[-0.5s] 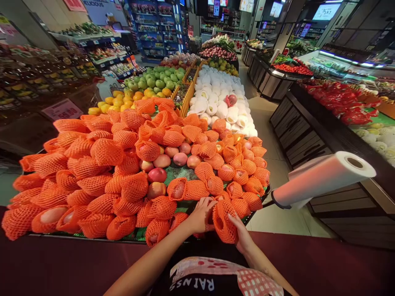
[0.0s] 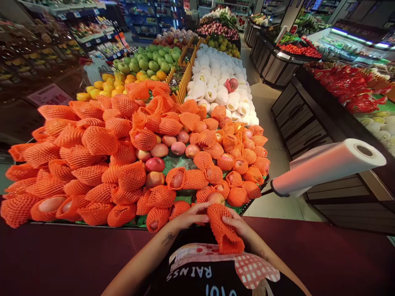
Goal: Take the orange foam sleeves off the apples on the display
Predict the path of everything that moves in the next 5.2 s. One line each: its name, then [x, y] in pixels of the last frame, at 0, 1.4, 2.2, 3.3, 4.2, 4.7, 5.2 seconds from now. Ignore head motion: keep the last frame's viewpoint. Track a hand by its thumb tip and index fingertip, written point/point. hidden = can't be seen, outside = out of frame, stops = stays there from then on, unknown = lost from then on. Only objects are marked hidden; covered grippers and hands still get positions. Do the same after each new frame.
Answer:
orange foam net sleeve: [224, 229] [221, 207] [217, 216] [221, 210] [184, 160] [196, 137] hidden
yellow-red apple: [216, 200] [221, 204] [216, 226] [220, 209] [185, 160] hidden hidden
orange foam net sleeve: [190, 120] [190, 120] [190, 120] [190, 120] [190, 120] [190, 120] [184, 104]
left hand: [211, 222]/[218, 210] [211, 194]/[220, 195] [210, 216]/[219, 205] [217, 221]/[219, 196] [191, 165]/[179, 156] [201, 135]/[192, 136] unknown
right hand: [221, 221]/[215, 215] [232, 194]/[229, 199] [221, 199]/[217, 204] [225, 216]/[228, 203] [222, 226]/[216, 199] [224, 210]/[219, 191] [236, 189]/[232, 178]

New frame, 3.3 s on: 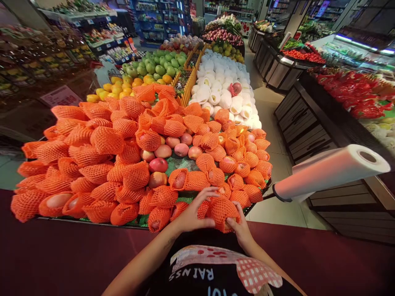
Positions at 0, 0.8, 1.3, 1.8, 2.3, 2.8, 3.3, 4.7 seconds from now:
orange foam net sleeve: [222, 212] [187, 161] [199, 139] hidden hidden hidden hidden hidden
yellow-red apple: [222, 210] [187, 161] hidden hidden hidden hidden hidden hidden
orange foam net sleeve: [194, 123] [194, 123] [194, 123] [189, 108] [184, 93] [192, 146] [220, 188] hidden
left hand: [218, 222]/[221, 198] [193, 166]/[182, 157] [204, 137]/[195, 138] unknown
right hand: [227, 218]/[230, 206] [223, 227]/[217, 201] [225, 212]/[220, 193] [237, 192]/[234, 180] [231, 186]/[227, 177] [232, 187]/[227, 178] [246, 185]/[238, 173] unknown

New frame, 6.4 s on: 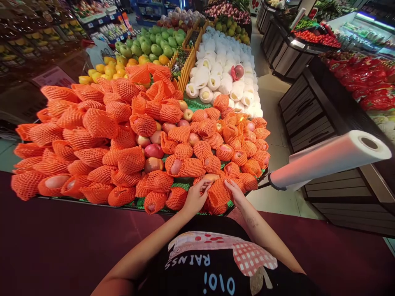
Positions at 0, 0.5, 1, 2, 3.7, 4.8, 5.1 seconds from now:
orange foam net sleeve: [218, 193] [223, 197] [228, 187] [213, 187] [204, 191] [211, 193] [210, 188]
pale red apple: [210, 178] [209, 177] [209, 176] [212, 185] [205, 194] [212, 193] [211, 187]
left hand: [209, 189]/[213, 185] [216, 196]/[219, 179] [217, 188]/[214, 191] [201, 182]/[201, 186] [193, 177]/[195, 183] [214, 212]/[216, 180] [212, 199]/[212, 172]
right hand: [223, 182]/[221, 180] [226, 195]/[227, 194] [220, 180]/[219, 178] [221, 175]/[221, 177] [214, 187]/[210, 179] [213, 193]/[213, 180] [219, 189]/[214, 180]

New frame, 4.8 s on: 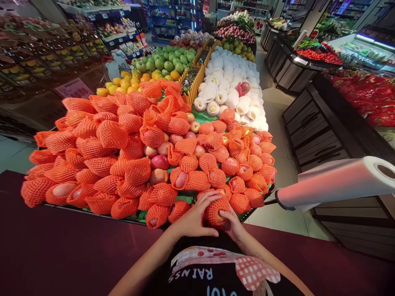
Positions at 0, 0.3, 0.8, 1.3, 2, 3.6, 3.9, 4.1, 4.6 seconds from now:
orange foam net sleeve: [216, 210] [215, 205] [210, 149] [206, 115] [209, 120] stops
pale red apple: [217, 211] [216, 204] [210, 149] [207, 114] [210, 120] stops
orange foam net sleeve: hidden hidden hidden [183, 105] [180, 102] hidden [239, 206] [241, 195] [260, 207]
yellowish apple: [195, 127] [195, 127] [195, 127] [195, 127] [195, 127] [197, 125] [198, 121] [203, 141] [193, 201]
left hand: [219, 235]/[222, 198] [217, 218]/[218, 189] unknown
right hand: [219, 211]/[219, 196] [225, 207]/[219, 196] [206, 217]/[212, 191] [214, 201]/[212, 191] [214, 203]/[213, 191] unknown

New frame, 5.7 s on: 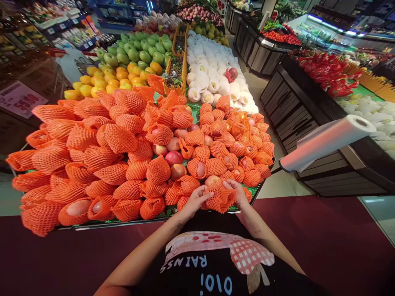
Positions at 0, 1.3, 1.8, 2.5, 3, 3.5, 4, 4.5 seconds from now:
orange foam net sleeve: [221, 196] [223, 195] [220, 196] [218, 200] [219, 195] [216, 193] [213, 185] [213, 186]
yellowish apple: [212, 183] [220, 189] [220, 193] [219, 198] [221, 199] [215, 193] [213, 183] [214, 183]
left hand: [214, 193]/[210, 194] [210, 184]/[214, 180] [215, 192]/[219, 187] [212, 189]/[211, 189] [208, 184]/[210, 187] [215, 203]/[215, 180] [213, 195]/[214, 177] [197, 163]/[192, 155]

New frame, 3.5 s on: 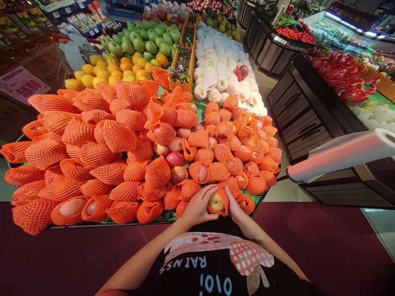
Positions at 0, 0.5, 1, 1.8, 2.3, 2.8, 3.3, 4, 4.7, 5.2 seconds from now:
orange foam net sleeve: [218, 201] [215, 191] [215, 192] hidden hidden hidden hidden hidden hidden hidden
yellowish apple: [217, 201] [215, 190] [217, 189] hidden hidden hidden hidden hidden [219, 190] [219, 190]
orange foam net sleeve: [188, 150] [188, 150] [188, 150] [209, 190] [215, 196] [216, 198] [223, 201] [232, 191] [219, 217] [213, 218]
red apple: [179, 174] [179, 174] [179, 174] [179, 174] [181, 174] [184, 171] [205, 187] stops
left hand: [217, 212]/[218, 187] [214, 203]/[216, 183] [199, 168]/[195, 159] [191, 197]/[195, 200] [174, 179]/[184, 171] [180, 180]/[189, 165] [207, 195]/[204, 175] [208, 195]/[203, 175] [208, 205]/[202, 206] [207, 196]/[203, 199]

